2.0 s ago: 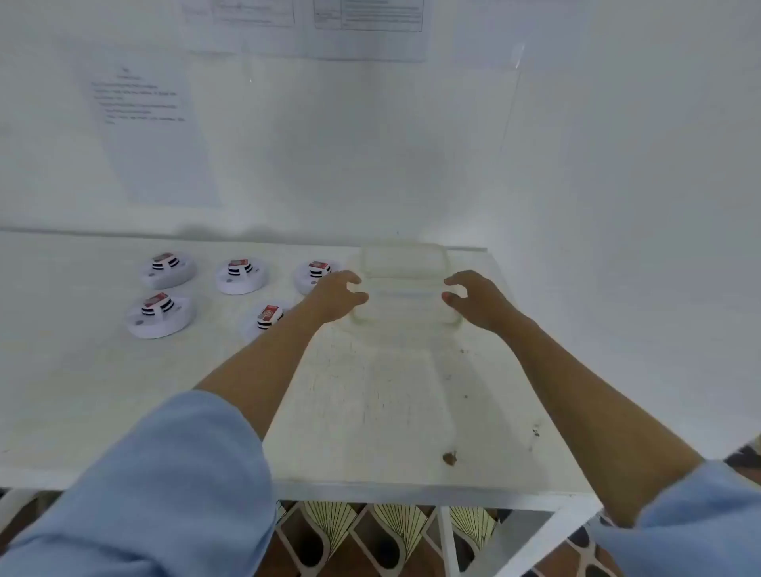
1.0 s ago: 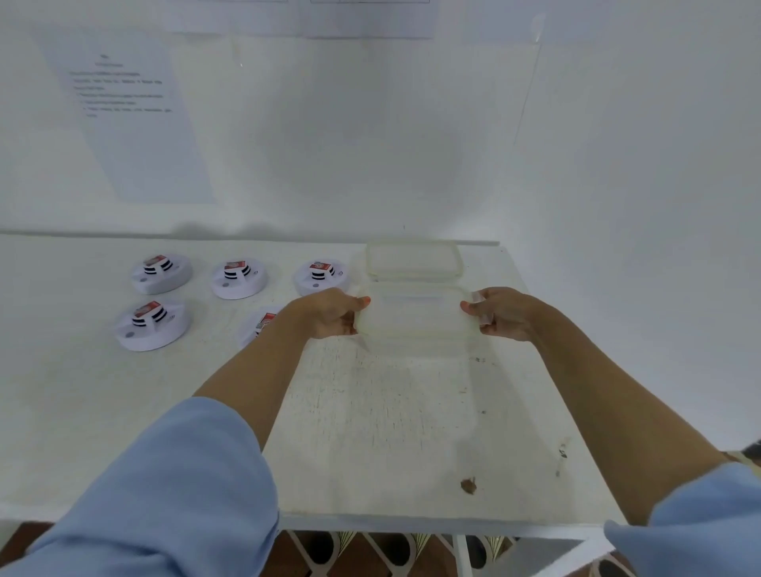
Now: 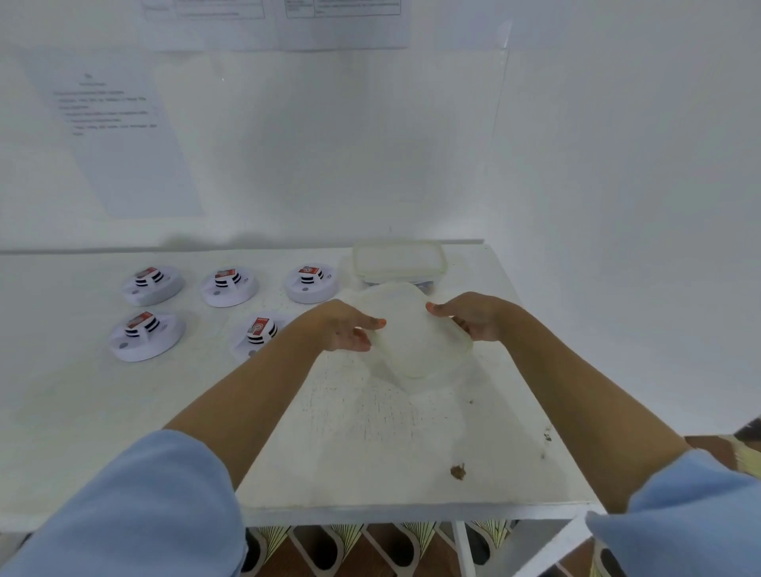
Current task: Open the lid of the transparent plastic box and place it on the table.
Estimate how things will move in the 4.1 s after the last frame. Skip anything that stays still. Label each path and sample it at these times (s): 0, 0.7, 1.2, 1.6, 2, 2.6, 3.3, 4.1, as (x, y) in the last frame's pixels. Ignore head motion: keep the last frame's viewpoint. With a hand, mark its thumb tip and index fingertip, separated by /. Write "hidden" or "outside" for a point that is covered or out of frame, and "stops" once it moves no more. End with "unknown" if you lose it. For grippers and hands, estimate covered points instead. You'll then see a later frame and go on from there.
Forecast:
clear green-rimmed lid: (407, 328) (414, 331) (414, 330) (404, 323) (409, 313) (405, 304) (420, 315) (412, 406)
clear plastic box: (410, 351) (416, 353) (416, 352) (404, 345) (410, 335) (405, 326) stops
left hand: (386, 326)/(377, 326) (385, 325)/(388, 327) (386, 325)/(383, 329) (387, 325)/(359, 289) (393, 313)/(349, 277) (369, 310)/(363, 287) (360, 331)/(355, 293) (313, 411)/(354, 412)
right hand: (424, 310)/(426, 321) (422, 313)/(421, 324) (424, 312)/(432, 313) (411, 291)/(428, 285) (451, 324)/(455, 288) (446, 304)/(445, 285) (483, 330)/(480, 295) (512, 411)/(463, 411)

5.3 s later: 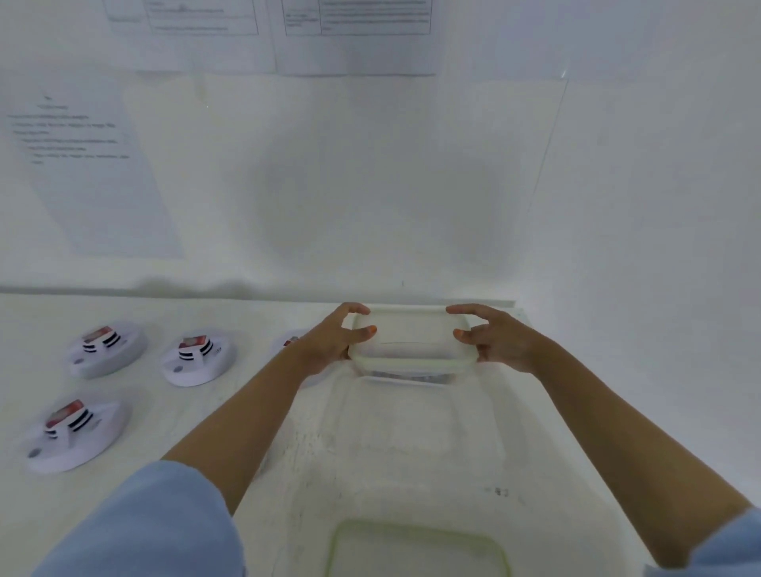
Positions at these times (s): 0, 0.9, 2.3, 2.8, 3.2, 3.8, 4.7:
clear green-rimmed lid: (411, 334) (413, 329) (421, 329) (413, 327) (407, 326) (410, 304) outside
clear plastic box of batteries: (409, 362) (409, 356) (419, 352) (410, 351) (404, 355) (403, 347) (403, 347)
left hand: (376, 329)/(372, 317) (378, 310)/(358, 295) (401, 332)/(371, 290) (380, 310)/(338, 274) (370, 334)/(340, 286) (359, 313)/(368, 284) (314, 554)/outside
right hand: (452, 336)/(444, 316) (442, 341)/(435, 290) (436, 318)/(438, 282) (432, 306)/(440, 275) (443, 320)/(449, 285) (461, 309)/(453, 285) outside

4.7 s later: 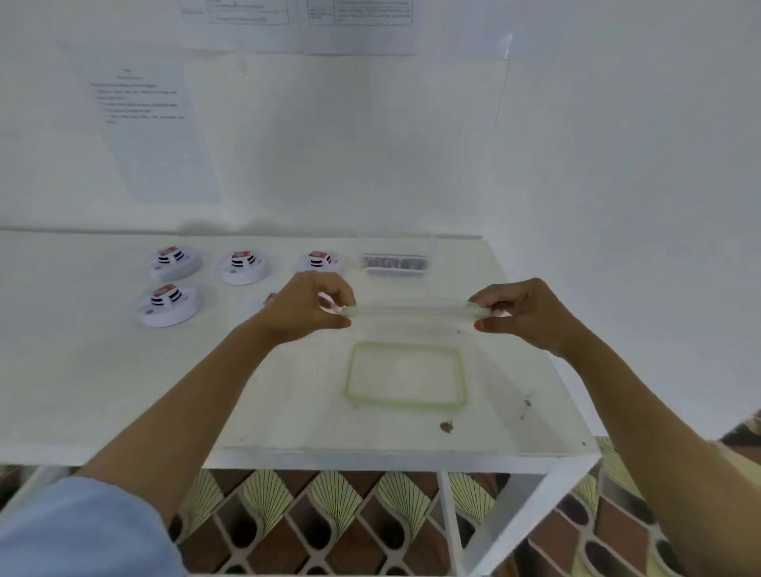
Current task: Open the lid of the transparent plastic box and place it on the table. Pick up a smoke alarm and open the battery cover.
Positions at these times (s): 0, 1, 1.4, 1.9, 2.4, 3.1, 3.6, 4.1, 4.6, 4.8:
clear green-rimmed lid: (414, 312) (406, 370) (403, 364) (404, 347) stops
white round smoke alarm: (271, 302) (271, 302) (271, 302) (271, 302) (271, 302) (275, 310) (282, 292) (357, 226) (397, 238) (395, 247)
left hand: (348, 324)/(352, 311) (361, 371)/(360, 348) (355, 376)/(366, 345) (362, 362)/(367, 330) (315, 312)/(308, 282) (263, 340)/(272, 285) (269, 318)/(280, 268) (359, 265)/(363, 210) (399, 277)/(385, 211) (396, 283)/(384, 215)
right hand: (475, 330)/(469, 313) (455, 374)/(450, 351) (448, 378)/(445, 350) (445, 359)/(443, 333) (403, 306)/(409, 266) (274, 338)/(286, 290) (282, 317)/(292, 270) (359, 222)/(367, 184) (407, 238)/(396, 244) (403, 248)/(403, 247)

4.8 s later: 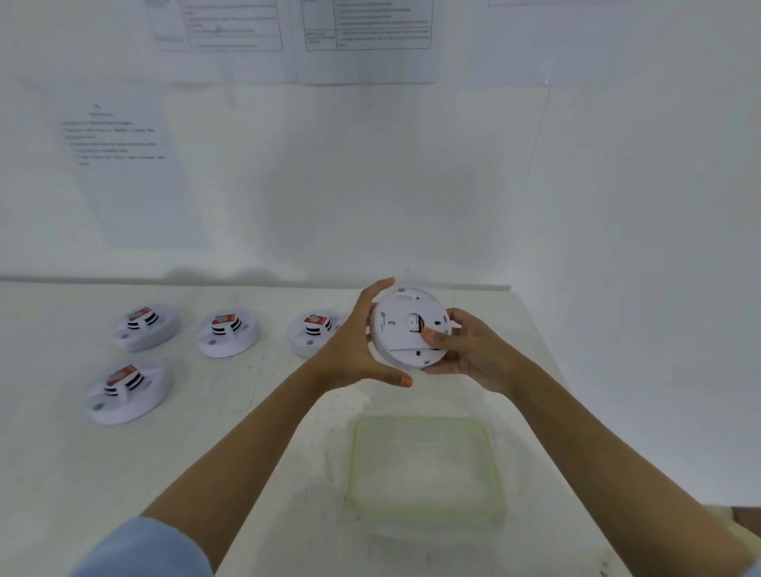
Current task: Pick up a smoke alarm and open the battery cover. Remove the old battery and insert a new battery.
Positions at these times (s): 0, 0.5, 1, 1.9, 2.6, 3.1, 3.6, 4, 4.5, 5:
white round smoke alarm: (410, 328) (402, 329) (397, 321) (390, 331) (387, 323) (367, 334) (356, 377) (364, 395) (348, 340) (339, 311)
white battery cover plate: (413, 324) (403, 326) (398, 319) (392, 328) (393, 318) (396, 352) (424, 464) (424, 474) stops
black and red battery: hidden hidden hidden hidden hidden hidden (368, 381) (379, 401) (359, 343) (350, 312)
black and red battery: hidden hidden hidden hidden hidden hidden (382, 382) (393, 401) (372, 342) hidden
left hand: (412, 382)/(397, 286) (410, 381)/(394, 294) (402, 370)/(390, 288) (393, 378)/(385, 297) (394, 364)/(380, 291) (369, 389)/(363, 302) (364, 445)/(347, 337) (379, 473)/(357, 348) (353, 397)/(343, 302) (345, 363)/(336, 285)
right hand: (421, 332)/(420, 323) (409, 337)/(414, 326) (399, 348)/(390, 288) (403, 360)/(387, 309) (402, 343)/(382, 293) (406, 383)/(383, 322) (439, 500)/(412, 433) (390, 405)/(385, 366) (362, 349)/(354, 316) (349, 328)/(357, 318)

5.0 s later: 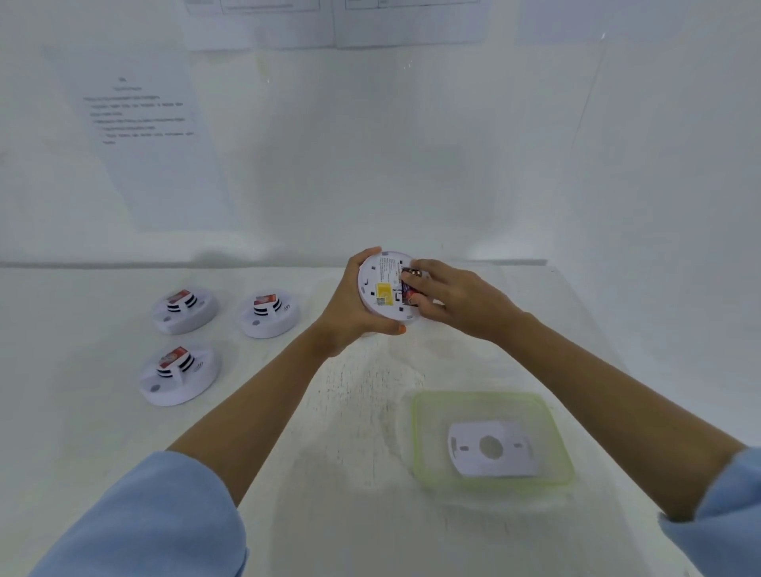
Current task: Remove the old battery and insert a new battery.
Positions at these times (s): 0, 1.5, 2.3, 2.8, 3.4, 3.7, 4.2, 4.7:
white round smoke alarm: (394, 287) (391, 279) (395, 279) (398, 278) (381, 275) (377, 267) stops
black and red battery: (407, 287) (424, 349) stops
black and red battery: hidden (411, 279) (416, 277) (422, 263) (433, 351) stops
blue and yellow battery: hidden hidden hidden hidden (416, 294) (416, 294) (419, 297) (429, 243)
left hand: (402, 339)/(388, 260) (398, 327)/(383, 252) (404, 325)/(389, 252) (405, 322)/(389, 251) (391, 316)/(370, 245) (387, 306)/(365, 239) stops
right hand: (407, 304)/(410, 294) (407, 278)/(413, 263) (400, 286)/(417, 267) (419, 265)/(431, 257) (440, 348)/(440, 343) (435, 291)/(436, 279) (418, 302)/(413, 293) (425, 258)/(430, 241)

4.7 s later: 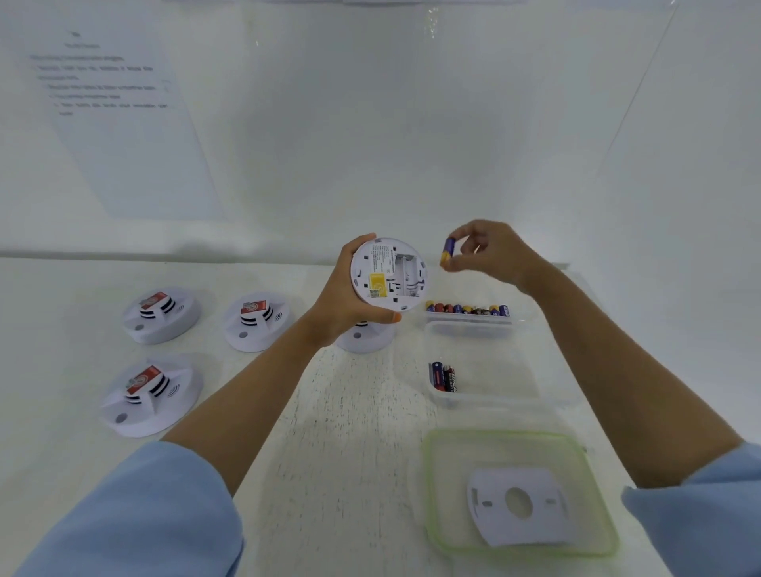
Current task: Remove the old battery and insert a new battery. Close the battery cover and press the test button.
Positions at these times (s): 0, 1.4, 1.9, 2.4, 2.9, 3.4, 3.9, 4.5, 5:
white round smoke alarm: (389, 275) (395, 280) (389, 278) (393, 276) (398, 280) (403, 291) (413, 343) (409, 445) (412, 437)
white battery cover plate: (518, 503) (518, 503) (518, 503) (518, 503) (518, 503) (518, 503) (518, 503) (512, 499) (509, 481)
blue and yellow battery: (447, 251) (407, 281) (400, 277) (404, 275) (410, 280) (417, 294) (430, 348) (426, 452) (429, 445)
blue and yellow battery: hidden (435, 311) (429, 308) (438, 281) (424, 271) (430, 293) (444, 351) (443, 454) (446, 447)
left hand: (397, 318)/(378, 243) (405, 329)/(385, 247) (397, 321)/(381, 248) (402, 319)/(385, 247) (406, 328)/(389, 247) (417, 348)/(394, 257) (421, 409)/(407, 302) (422, 526)/(398, 390) (422, 527)/(396, 381)
right hand: (441, 267)/(447, 246) (438, 266)/(431, 247) (423, 311)/(423, 302) (426, 303)/(427, 293) (420, 265)/(423, 251) (428, 281)/(424, 269) (449, 346)/(440, 298) (523, 535)/(492, 468) (518, 528)/(494, 443)

